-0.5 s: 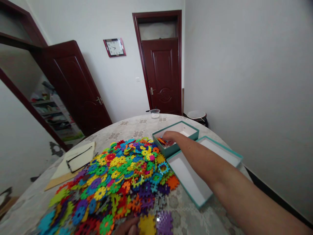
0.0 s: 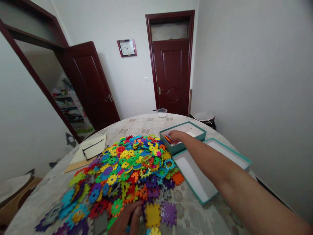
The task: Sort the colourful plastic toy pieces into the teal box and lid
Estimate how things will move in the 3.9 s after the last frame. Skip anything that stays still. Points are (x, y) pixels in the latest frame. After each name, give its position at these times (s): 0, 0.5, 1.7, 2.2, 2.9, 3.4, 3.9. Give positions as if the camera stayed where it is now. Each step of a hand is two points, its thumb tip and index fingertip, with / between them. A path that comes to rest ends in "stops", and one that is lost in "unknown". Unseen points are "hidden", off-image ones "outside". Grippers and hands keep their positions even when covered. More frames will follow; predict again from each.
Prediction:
stack of yellow and purple square pieces: (153, 215) (153, 215) (157, 214) (149, 208) (145, 210) (149, 220) (148, 214)
right hand: (166, 140)/(168, 139) (167, 134)/(168, 130) (160, 195)/(157, 194) (164, 188)/(164, 190) (160, 199)/(156, 190) (161, 192)/(159, 192) (156, 213)/(148, 211)

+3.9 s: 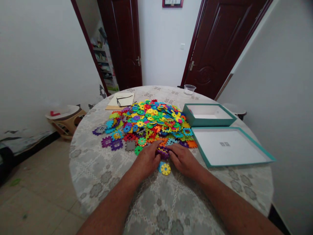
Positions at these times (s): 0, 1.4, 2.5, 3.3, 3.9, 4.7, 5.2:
stack of yellow and purple square pieces: (163, 151) (183, 134) (193, 113) stops
left hand: (158, 156)/(163, 142) (156, 149)/(161, 137) (154, 149)/(161, 144) (155, 147)/(158, 145) (153, 146)/(156, 142) (144, 142)/(147, 136) (148, 146)/(149, 145)
right hand: (171, 153)/(164, 149) (183, 134)/(182, 131) (193, 107)/(195, 110) (166, 152)/(164, 138) (165, 150)/(165, 149) (163, 152)/(162, 147) (163, 148)/(163, 143)

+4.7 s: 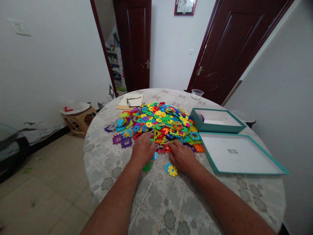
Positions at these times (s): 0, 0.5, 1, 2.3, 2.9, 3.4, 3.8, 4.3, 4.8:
bunch of orange and grey square pieces: (168, 148) (170, 148) (169, 149) (162, 146) (165, 146) (162, 145) (163, 147) (170, 152) (165, 146)
left hand: (153, 142)/(156, 136) (157, 146)/(158, 145) (157, 139)/(158, 138) unknown
right hand: (171, 153)/(169, 148) (170, 149)/(170, 145) (168, 152)/(170, 143) (167, 155)/(159, 147) (168, 150)/(165, 144) (192, 157)/(196, 156) (185, 157)/(183, 154) (174, 161)/(172, 154) (184, 157)/(181, 151)

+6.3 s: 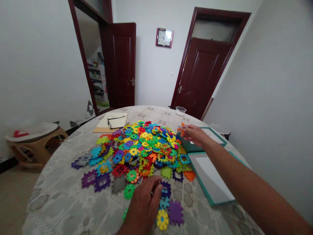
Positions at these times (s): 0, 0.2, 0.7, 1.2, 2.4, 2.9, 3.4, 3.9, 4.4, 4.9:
bunch of orange and grey square pieces: (184, 131) (183, 122) (183, 124) hidden hidden hidden hidden hidden hidden hidden
stack of purple and blue square pieces: (176, 213) (176, 213) (176, 213) (176, 213) (173, 200) (172, 196) (165, 188) (170, 197) (169, 197) (168, 196)
dark purple square frame piece: (178, 176) (178, 176) (178, 176) (178, 176) (178, 176) (178, 176) (178, 176) (176, 185) hidden hidden
left hand: (161, 185)/(163, 181) (160, 186)/(163, 182) (158, 185)/(162, 183) (164, 205)/(167, 189) (162, 184)/(162, 184) (171, 193)/(169, 199) (165, 194)/(166, 180) (166, 203)/(172, 193) (164, 202)/(169, 196) (163, 202)/(168, 194)
right hand: (182, 130)/(184, 129) (182, 121)/(182, 121) (185, 117)/(185, 118) (180, 183)/(176, 176) (177, 200)/(175, 197) (177, 198)/(175, 192) (189, 179)/(185, 174) (181, 190)/(180, 192) (174, 184)/(169, 179) (177, 185)/(175, 188)

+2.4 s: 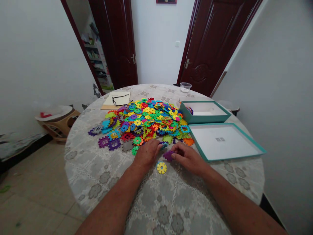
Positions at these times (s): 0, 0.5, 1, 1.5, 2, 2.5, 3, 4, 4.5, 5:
stack of purple and blue square pieces: (169, 155) (168, 153) (164, 148) (167, 154) (166, 154) (166, 153) (165, 151) (198, 107) (193, 111) (194, 112)
lime green square piece: (168, 139) (168, 139) (168, 139) (168, 139) (167, 139) (169, 143) (168, 147) hidden hidden hidden
dark purple square frame piece: (177, 141) (177, 141) (177, 141) (174, 147) hidden hidden hidden hidden hidden hidden
left hand: (161, 146)/(161, 147) (167, 151)/(167, 155) (164, 152)/(165, 143) (164, 158)/(169, 151) (163, 157)/(166, 153) (162, 158)/(166, 152) (161, 155)/(165, 145) (162, 155)/(167, 148) (163, 154)/(167, 149) (161, 154)/(165, 150)
right hand: (173, 156)/(171, 154) (173, 154)/(171, 150) (185, 143)/(182, 139) (177, 150)/(176, 152) (172, 146)/(168, 143) (174, 147)/(172, 149) (171, 153)/(167, 149) (198, 109)/(200, 109) (189, 108)/(192, 111) (198, 100)/(197, 102)

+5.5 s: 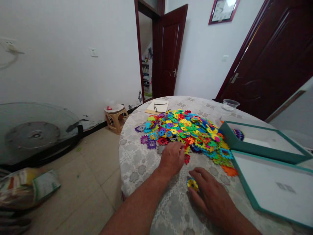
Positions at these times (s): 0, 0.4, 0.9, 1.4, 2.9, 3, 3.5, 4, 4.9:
yellow round gear: (193, 185) (195, 183) (206, 181) (207, 177) (205, 181) (206, 181) (209, 179) (210, 174) (203, 170)
green round gear: (166, 169) (166, 169) (166, 169) (167, 170) (198, 180) (199, 179) (201, 179) (202, 172) hidden
light blue round gear: (174, 162) (174, 162) (174, 162) (174, 162) (197, 168) (197, 168) (196, 167) (194, 166) (191, 167)
left hand: (182, 150)/(185, 147) (163, 148)/(162, 142) (164, 152)/(162, 146) (165, 175)/(167, 164) (196, 174)/(195, 169) (198, 174)/(196, 169) (197, 170)/(197, 164) (195, 170)/(194, 162) (194, 172)/(194, 165)
right hand: (191, 188)/(187, 175) (193, 184)/(190, 179) (204, 184)/(200, 180) (204, 180)/(199, 169) (203, 186)/(202, 180) (204, 186)/(203, 181) (206, 184)/(204, 176) (206, 176)/(201, 166) (200, 172)/(194, 170)

